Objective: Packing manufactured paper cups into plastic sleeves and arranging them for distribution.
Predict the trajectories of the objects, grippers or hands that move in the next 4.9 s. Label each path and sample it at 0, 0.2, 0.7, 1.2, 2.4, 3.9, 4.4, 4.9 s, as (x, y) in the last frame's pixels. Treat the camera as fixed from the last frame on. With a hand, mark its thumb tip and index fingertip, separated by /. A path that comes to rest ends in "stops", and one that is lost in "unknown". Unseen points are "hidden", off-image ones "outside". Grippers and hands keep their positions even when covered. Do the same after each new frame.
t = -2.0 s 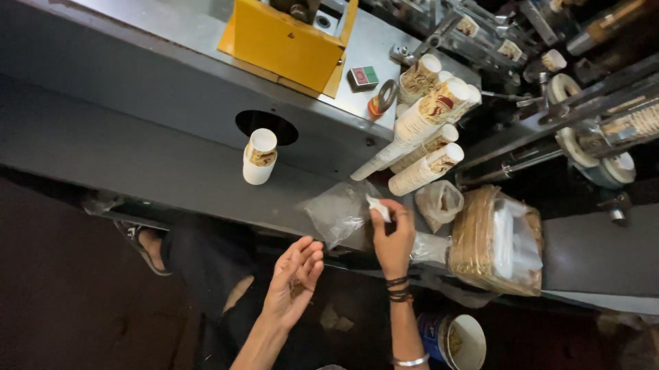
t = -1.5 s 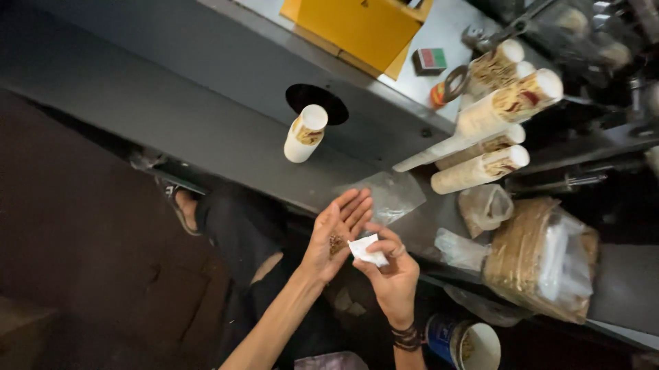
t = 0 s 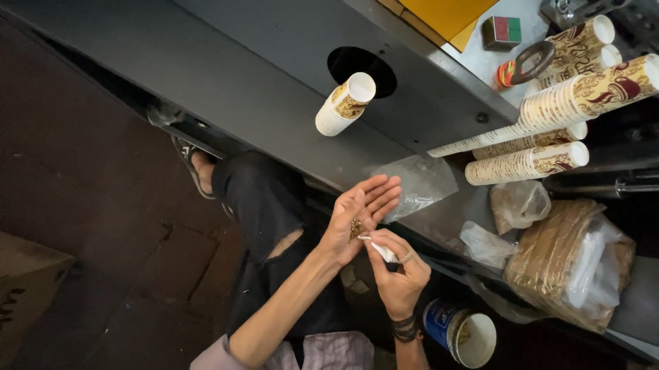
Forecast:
small white sachet: (383, 251) (382, 251) (383, 255) (378, 256) (434, 204) (469, 202) stops
left hand: (360, 192)/(385, 177) (360, 191)/(385, 177) (359, 190)/(386, 178) (359, 192)/(385, 178) (342, 179)/(382, 175) (329, 230)/(360, 255) (324, 225)/(358, 247) (360, 223)/(402, 229)
right hand: (367, 243)/(375, 234) (367, 243)/(376, 235) (367, 245)/(376, 240) (361, 247)/(370, 241) (419, 198)/(434, 189) unknown

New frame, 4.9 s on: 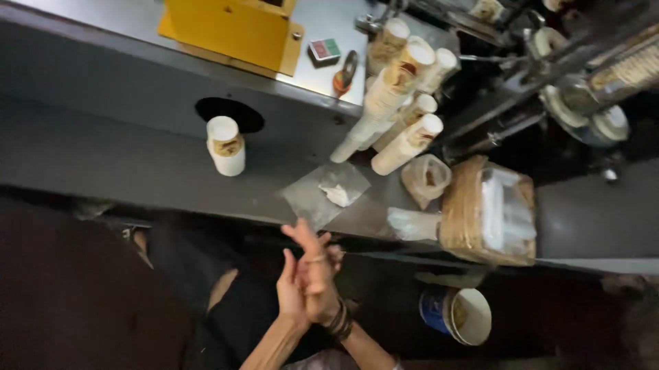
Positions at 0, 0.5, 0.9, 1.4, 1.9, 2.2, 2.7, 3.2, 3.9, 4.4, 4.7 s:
left hand: (285, 246)/(329, 237) (308, 335)/(317, 260) (284, 257)/(333, 266) (281, 256)/(319, 261) (282, 256)/(317, 269) (306, 248)/(342, 245) (308, 253)/(352, 262) (300, 269)/(337, 271) (281, 265)/(313, 282) (304, 248)/(343, 240) (295, 267)/(344, 242)
right hand: (324, 289)/(304, 229) (329, 343)/(321, 268) (305, 297)/(301, 244) (294, 307)/(292, 247) (298, 314)/(287, 249) (373, 284)/(349, 221) (311, 347)/(302, 282) (299, 347)/(293, 275) (286, 323)/(284, 264) (374, 294)/(350, 227) (303, 342)/(296, 272)

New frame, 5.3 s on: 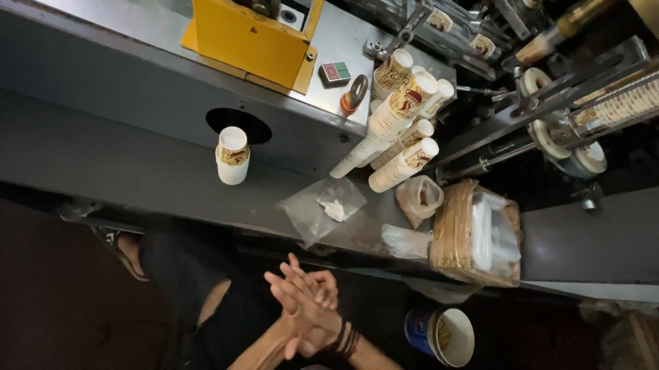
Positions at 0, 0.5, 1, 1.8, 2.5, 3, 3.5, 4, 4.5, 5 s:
left hand: (297, 289)/(332, 280) (302, 250)/(340, 250) (288, 295)/(323, 264) (276, 259)/(316, 273) (294, 252)/(333, 246) (295, 260)/(351, 250) (277, 265)/(318, 280) (275, 263)/(314, 278) (334, 277)/(345, 248) (305, 254)/(336, 248)
right hand: (285, 348)/(278, 281) (350, 294)/(341, 231) (299, 346)/(293, 280) (300, 316)/(290, 252) (337, 296)/(323, 235) (334, 334)/(342, 262) (298, 317)/(289, 259) (302, 324)/(293, 261) (374, 286)/(356, 228) (349, 298)/(363, 264)

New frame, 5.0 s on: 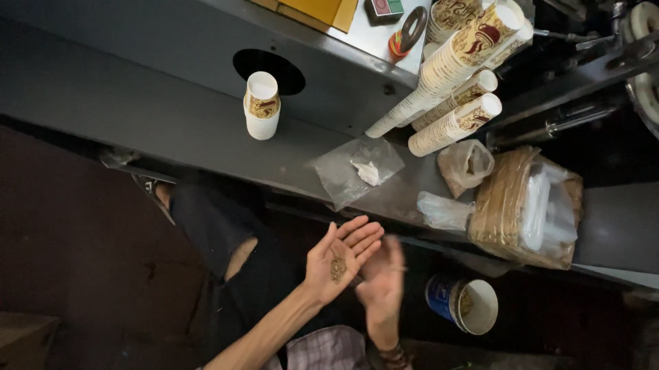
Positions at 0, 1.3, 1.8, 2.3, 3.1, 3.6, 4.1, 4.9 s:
left hand: (332, 221)/(366, 218) (326, 228)/(351, 248) (347, 220)/(372, 236) (323, 221)/(358, 229) (321, 225)/(361, 243) (320, 220)/(359, 227) (330, 229)/(363, 245) (322, 228)/(363, 243)
right hand: (377, 273)/(393, 238) (345, 263)/(346, 233) (346, 256)/(343, 243) (351, 258)/(339, 234) (340, 257)/(341, 233) (357, 261)/(331, 238) (340, 255)/(331, 239) (339, 257)/(341, 229)

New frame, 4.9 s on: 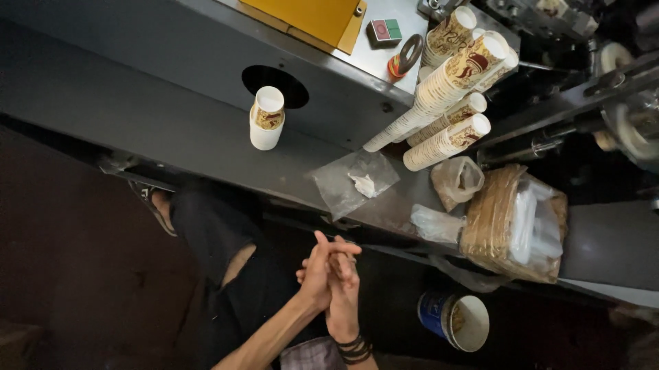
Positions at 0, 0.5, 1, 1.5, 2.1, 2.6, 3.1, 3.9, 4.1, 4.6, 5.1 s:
pinch of brown flakes: hidden hidden hidden hidden (325, 263) hidden hidden hidden (321, 261) (334, 271) (349, 282)
left hand: (316, 237)/(355, 253) (318, 239)/(361, 255) (315, 239)/(357, 257) (306, 232)/(351, 253) (306, 229)/(348, 236) (317, 233)/(355, 245) (313, 233)/(357, 248) (313, 231)/(359, 245) (304, 226)/(355, 231) (318, 260)/(326, 247) (313, 256)/(341, 221)
right hand: (332, 264)/(334, 239) (332, 265)/(336, 237) (329, 263)/(322, 252) (329, 269)/(320, 252) (338, 263)/(317, 242) (326, 260)/(318, 248) (329, 259)/(330, 235) (329, 259)/(321, 247) (354, 255)/(338, 230) (366, 247)/(341, 224) (392, 273)/(364, 222)

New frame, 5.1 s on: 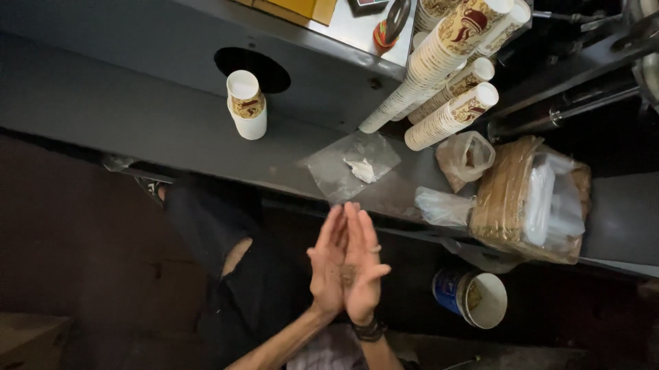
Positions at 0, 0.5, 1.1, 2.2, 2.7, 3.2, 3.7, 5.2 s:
small white sachet: (361, 170) (361, 170) (361, 170) (361, 170) (361, 170) (361, 170) (361, 170) (384, 158)
clear plastic bag: (352, 166) (352, 166) (352, 166) (352, 166) (352, 166) (352, 166) (352, 166) (329, 173)
pinch of brown flakes: (348, 275) (343, 265) (354, 273) (387, 274) hidden hidden hidden hidden
left hand: (309, 249)/(340, 210) (325, 227)/(375, 207) (321, 223)/(383, 215) (326, 225)/(341, 240) (327, 231)/(344, 224) (329, 228)/(337, 236) (384, 280)/(381, 262) (319, 198)/(319, 175)
right hand: (394, 266)/(364, 211) (423, 314)/(412, 231) (437, 267)/(421, 228) (417, 233)/(396, 203) (587, 310)/(511, 212) (415, 248)/(401, 227) (411, 216)/(418, 196) (388, 163)/(397, 143)

